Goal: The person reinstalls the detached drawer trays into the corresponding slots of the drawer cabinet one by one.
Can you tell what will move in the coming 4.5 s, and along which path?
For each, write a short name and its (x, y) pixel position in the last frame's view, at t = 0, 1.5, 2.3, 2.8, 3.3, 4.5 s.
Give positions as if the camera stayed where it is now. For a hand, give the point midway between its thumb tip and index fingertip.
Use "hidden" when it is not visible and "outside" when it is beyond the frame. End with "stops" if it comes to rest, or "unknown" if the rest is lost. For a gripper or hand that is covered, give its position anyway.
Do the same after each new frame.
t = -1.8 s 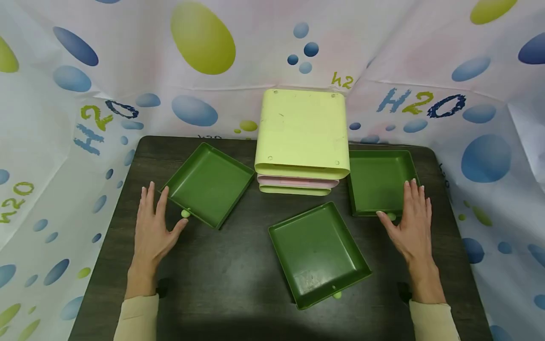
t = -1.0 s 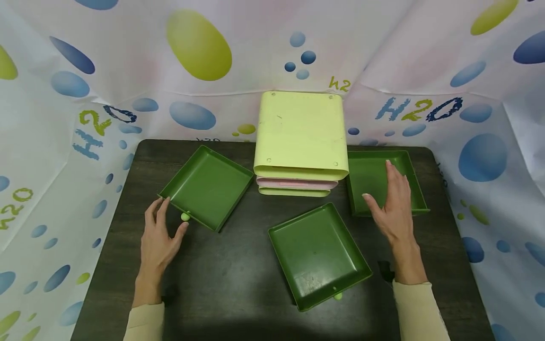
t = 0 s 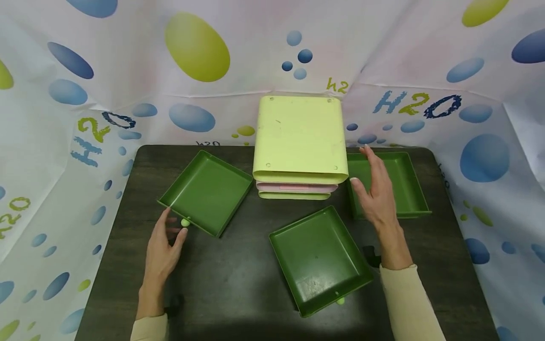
green drawer tray with knob: (208, 192) (207, 191) (206, 194) (207, 195) (210, 200) (213, 230)
left hand: (176, 220) (186, 212) (186, 216) (191, 222) (197, 230) (200, 265)
right hand: (359, 165) (341, 156) stops

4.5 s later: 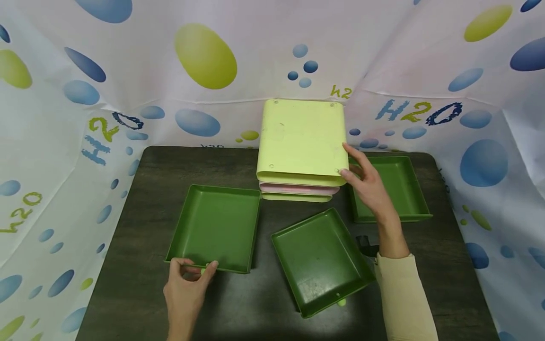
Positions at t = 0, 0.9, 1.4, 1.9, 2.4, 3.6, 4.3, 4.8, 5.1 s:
green drawer tray with knob: (216, 228) (242, 228) (258, 227) (266, 227) (282, 226) (296, 229) (301, 226) (298, 223) (297, 220)
left hand: (202, 263) (234, 271) (247, 269) (260, 272) (271, 273) (286, 275) (291, 270) (289, 267) (289, 261)

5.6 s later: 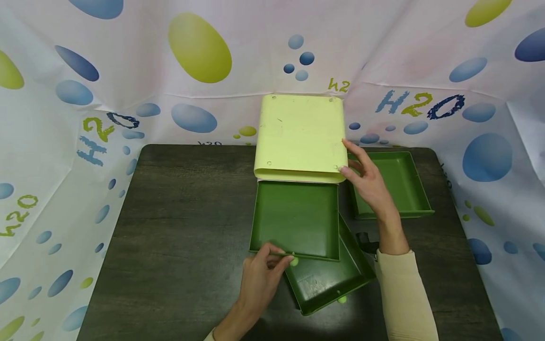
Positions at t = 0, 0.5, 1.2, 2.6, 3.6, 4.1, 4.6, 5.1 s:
green drawer tray with knob: (296, 219) (297, 213) (299, 209) (298, 194) (298, 189) stops
left hand: (288, 259) (291, 247) (290, 238) (288, 217) (292, 206) (292, 203) (293, 200) (278, 197)

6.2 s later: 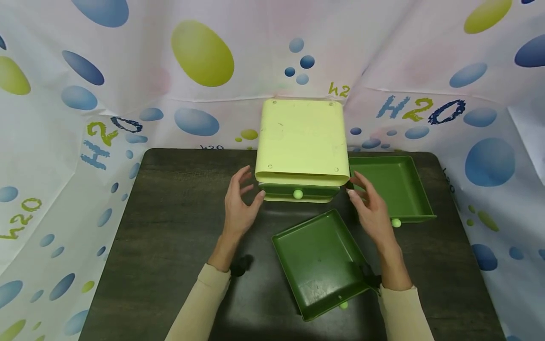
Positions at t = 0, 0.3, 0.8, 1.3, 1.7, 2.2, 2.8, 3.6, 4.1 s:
left hand: (255, 181) (257, 177) (261, 170) (262, 164) (260, 160) (264, 152) stops
right hand: (354, 184) (360, 191) (378, 190) (385, 202) (381, 215) (375, 229) (362, 242) (358, 245) (353, 245)

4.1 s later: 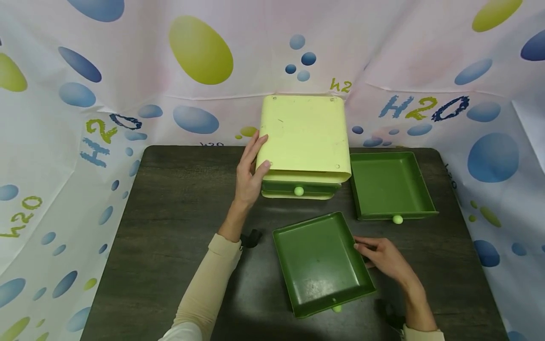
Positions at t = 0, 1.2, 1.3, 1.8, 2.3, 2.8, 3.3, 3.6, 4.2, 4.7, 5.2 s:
green drawer tray with knob: (322, 264) (309, 246) (308, 245) (305, 240) (305, 237) (302, 232) (300, 230) stops
right hand: (354, 243) (343, 232) (342, 231) (340, 226) (340, 226) (338, 224) stops

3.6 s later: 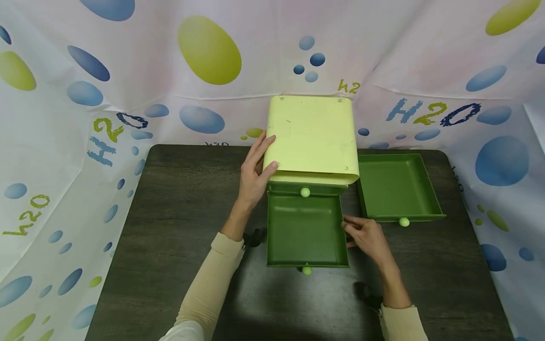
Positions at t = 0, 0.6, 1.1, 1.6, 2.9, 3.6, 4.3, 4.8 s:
green drawer tray with knob: (307, 230) (304, 229) (303, 228) (304, 229) (303, 227) (303, 224) (302, 222) (302, 219)
right hand: (342, 220) (341, 218) (340, 218) (341, 222) (339, 233) (340, 224) (339, 221) (339, 215)

